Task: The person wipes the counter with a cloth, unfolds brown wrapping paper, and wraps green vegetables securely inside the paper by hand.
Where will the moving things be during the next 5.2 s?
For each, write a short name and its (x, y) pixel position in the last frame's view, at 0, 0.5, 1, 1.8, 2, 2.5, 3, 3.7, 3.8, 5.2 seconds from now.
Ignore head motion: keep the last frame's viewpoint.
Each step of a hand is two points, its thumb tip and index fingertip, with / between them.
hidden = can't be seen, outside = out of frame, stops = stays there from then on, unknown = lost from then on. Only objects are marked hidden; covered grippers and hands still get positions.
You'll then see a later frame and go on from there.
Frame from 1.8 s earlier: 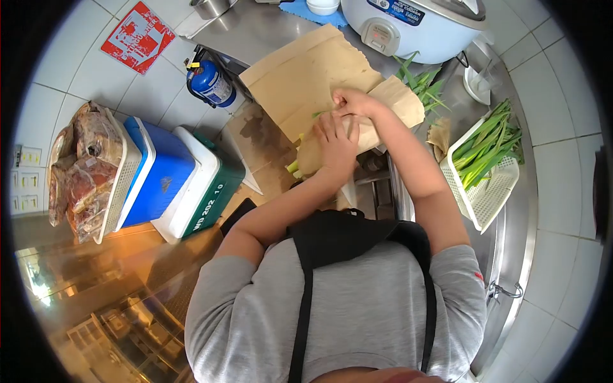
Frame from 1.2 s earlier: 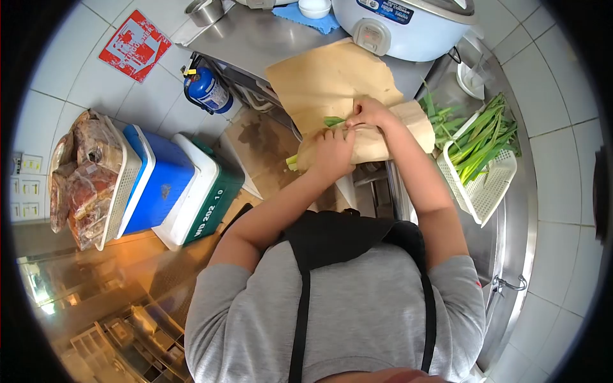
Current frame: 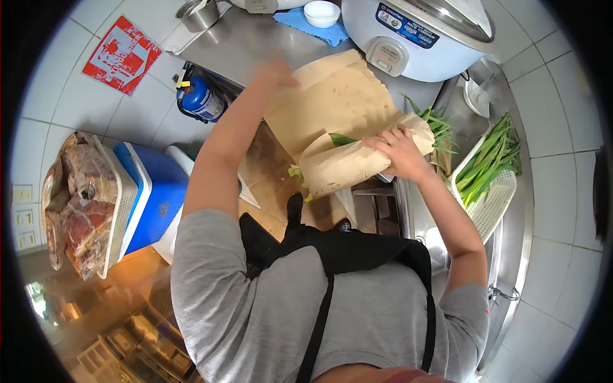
brown wrapping paper: (345, 124) (321, 105) (313, 96) (355, 137) (386, 148) (394, 136) (390, 140) (386, 133) stops
bunch of green onions: (436, 128) (417, 119) (415, 107) (437, 179) (460, 201) (473, 183) (472, 178) (468, 188) (467, 181) (454, 183)
left hand: (292, 81)/(285, 71) (300, 51)/(294, 35) (308, 139)/(307, 107) (345, 127)/(356, 113) (375, 141)/(393, 124) (393, 153)/(386, 124) (372, 157)/(379, 127) (366, 169)/(375, 140) (369, 167)/(376, 134) (372, 153)/(407, 122)
right hand: (383, 165)/(366, 139) (348, 147)/(329, 118) (340, 117)/(331, 83) (377, 175)/(356, 151) (406, 187)/(391, 165) (406, 168)/(396, 139) (404, 116)/(397, 103) (385, 96)/(387, 92) (388, 96)/(391, 96) (394, 158)/(391, 147)

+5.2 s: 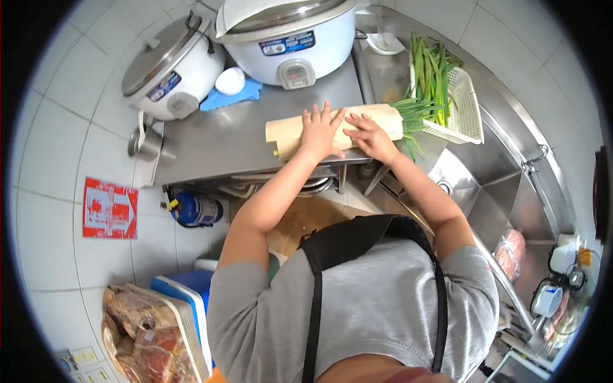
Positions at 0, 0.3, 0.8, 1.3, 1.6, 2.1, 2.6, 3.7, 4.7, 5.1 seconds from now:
brown wrapping paper: (335, 130) (345, 126) (510, 237) (533, 332) (537, 348) (517, 362) (493, 361) (482, 363) (488, 369) (486, 363)
bunch of green onions: (412, 116) (418, 114) (574, 178) (572, 312) hidden (542, 355) (514, 351) (499, 357) (484, 382) outside
thin red rubber band: hidden hidden hidden hidden hidden hidden hidden hidden outside (500, 354)
left hand: (340, 149)/(343, 106) (340, 142)/(342, 110) (488, 252)/(493, 231) (514, 348)/(522, 337) (525, 358)/(532, 349) (508, 369)/(512, 363) (489, 365)/(493, 359) (478, 367)/(481, 362) (489, 364)/(494, 362) (489, 359)/(489, 368)
right hand: (357, 139)/(347, 133) (399, 196)/(396, 188) (476, 280)/(503, 256) (500, 345)/(517, 351) (505, 365)/(510, 366) outside outside outside outside (489, 369)/(488, 365)

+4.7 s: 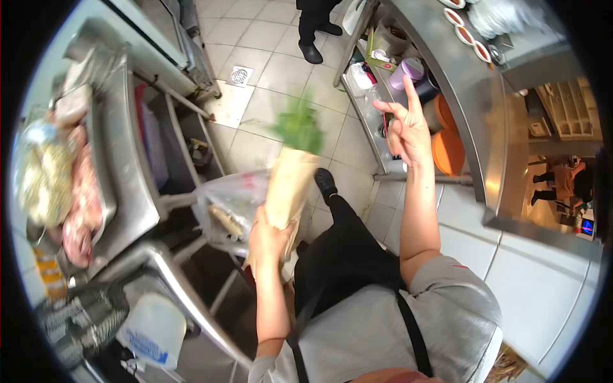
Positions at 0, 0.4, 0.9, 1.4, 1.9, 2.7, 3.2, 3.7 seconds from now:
brown wrapping paper: (287, 191) (323, 286) (310, 292) (318, 324) (335, 276) (267, 287) (248, 99) outside
bunch of green onions: (298, 126) (405, 288) (390, 259) (402, 300) (393, 248) (176, 150) outside outside
thin red rubber band: (397, 120) (278, 282) (331, 282) (317, 306) (306, 290) (282, 252) (259, 81) outside
left hand: (290, 223)/(268, 204) (314, 289)/(317, 266) (296, 295)/(299, 288) (307, 325)/(311, 321) (316, 294)/(307, 283) (270, 300)/(270, 263) (244, 90)/(249, 84) outside
right hand: (397, 124)/(406, 80) (328, 288)/(303, 240) (388, 265)/(380, 225) (378, 291)/(365, 252) (361, 303)/(334, 281) (319, 240)/(312, 223) (295, 115)/(296, 118) (280, 9)/(266, 1)

